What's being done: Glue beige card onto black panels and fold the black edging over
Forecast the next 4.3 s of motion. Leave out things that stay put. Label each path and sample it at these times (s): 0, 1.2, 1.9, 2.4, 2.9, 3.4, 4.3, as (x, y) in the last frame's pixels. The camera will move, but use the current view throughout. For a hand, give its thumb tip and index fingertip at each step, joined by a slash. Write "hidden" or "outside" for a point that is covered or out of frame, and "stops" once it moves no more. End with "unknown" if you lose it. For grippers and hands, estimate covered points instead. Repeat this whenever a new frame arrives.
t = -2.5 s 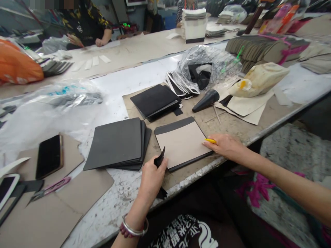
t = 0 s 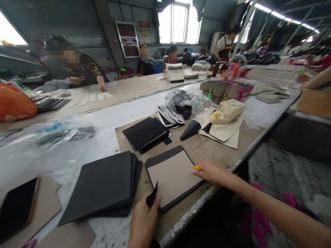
yellow-handled glue brush: (199, 169) (200, 168) (199, 169) (198, 170) (197, 171) (203, 172) (207, 176)
bunch of black edging strips: (152, 198) (152, 202) (153, 201) (154, 202) (164, 200) (177, 205) (160, 223)
left hand: (158, 195)/(157, 200) (158, 198)/(156, 206) (158, 196)/(157, 204) (158, 198)/(158, 202) (157, 206)/(161, 196) (157, 207)/(169, 191) (150, 233)/(158, 202)
right hand: (193, 171)/(197, 175) (193, 172)/(198, 176) (193, 171)/(197, 175) (193, 172)/(197, 174) (192, 172)/(197, 174) (193, 173)/(200, 174) (202, 176)/(203, 178)

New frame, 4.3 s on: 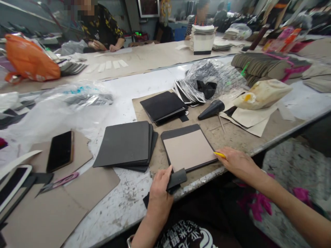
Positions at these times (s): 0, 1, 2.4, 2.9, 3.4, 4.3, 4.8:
beige card: (189, 150) (191, 150) (180, 160) (185, 160) (189, 159) (189, 157) (188, 154)
black panel: (188, 147) (190, 147) (180, 157) (185, 157) (188, 156) (189, 154) (187, 151)
yellow-handled glue brush: (222, 156) (225, 149) (221, 166) (227, 172) (233, 178) (223, 163) (222, 156)
bunch of black edging strips: (173, 181) (178, 178) (152, 178) (153, 178) (158, 182) (158, 172) (160, 164)
left hand: (164, 187)/(173, 166) (162, 184)/(173, 163) (163, 173)/(163, 171) (165, 174)/(165, 170) (166, 169)/(170, 171) (175, 169)/(173, 172) (175, 166)/(174, 172)
right hand: (218, 155)/(217, 156) (215, 150)/(221, 154) (206, 164)/(217, 172) unknown

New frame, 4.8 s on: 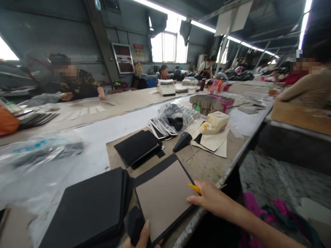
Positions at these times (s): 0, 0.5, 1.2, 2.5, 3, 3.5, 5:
beige card: (165, 197) (164, 197) (166, 196) (169, 195) (168, 192) (166, 190) (168, 192)
yellow-handled glue brush: (198, 189) (193, 188) (196, 184) (195, 180) (205, 194) (182, 172) (190, 180)
right hand: (190, 197)/(192, 194) (194, 188)/(191, 189) (193, 187)/(192, 189) (188, 188)/(193, 187) (182, 185)/(180, 186) (179, 181)/(182, 180) (184, 184)/(186, 183)

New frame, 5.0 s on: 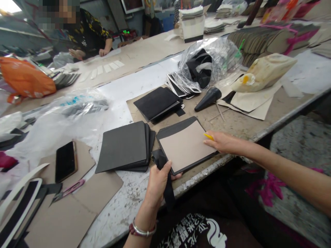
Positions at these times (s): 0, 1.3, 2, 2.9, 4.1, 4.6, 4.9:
left hand: (171, 161)/(173, 158) (174, 159)/(173, 161) (173, 160)/(173, 158) (174, 160)/(171, 173) (171, 163)/(171, 171) (173, 162)/(172, 174) (176, 161)/(172, 174)

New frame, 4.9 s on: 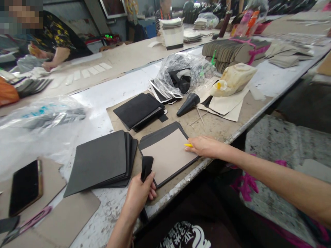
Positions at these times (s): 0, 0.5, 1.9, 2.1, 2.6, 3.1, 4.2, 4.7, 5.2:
yellow-handled glue brush: (191, 146) (190, 145) (196, 133) (194, 137) (212, 119) (173, 160) hidden hidden hidden
bunch of black edging strips: (146, 169) (146, 170) (144, 168) (144, 167) (144, 167) (144, 167) hidden hidden (135, 217)
left hand: (157, 171)/(154, 185) (157, 172)/(154, 185) (155, 167)/(151, 177) (154, 168)/(151, 176) (155, 165)/(152, 178) (154, 168)/(153, 175) unknown
right hand: (186, 148)/(191, 147) (185, 149)/(190, 148) (183, 131)/(184, 133) (179, 136)/(179, 137) (193, 119)/(202, 126) (179, 140)/(176, 153) unknown

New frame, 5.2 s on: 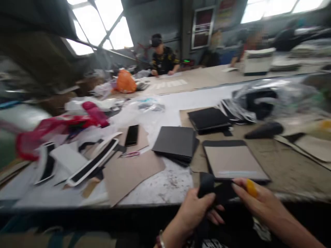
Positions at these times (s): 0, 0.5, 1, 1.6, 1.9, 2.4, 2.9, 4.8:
yellow-handled glue brush: hidden (294, 193) (279, 178) (278, 176) (276, 177) (274, 176) (271, 174) hidden
bunch of black edging strips: (206, 189) (212, 173) (214, 162) (212, 161) (212, 161) (211, 161) (216, 166) hidden
single black edging strip: (224, 192) (243, 186) (241, 176) (241, 175) (240, 176) (240, 176) (240, 175) hidden
left hand: (225, 195)/(223, 202) (226, 181)/(218, 182) (223, 169)/(217, 172) (222, 169)/(216, 171) (222, 170)/(217, 170) (220, 170)/(215, 171) (219, 171)/(218, 167) unknown

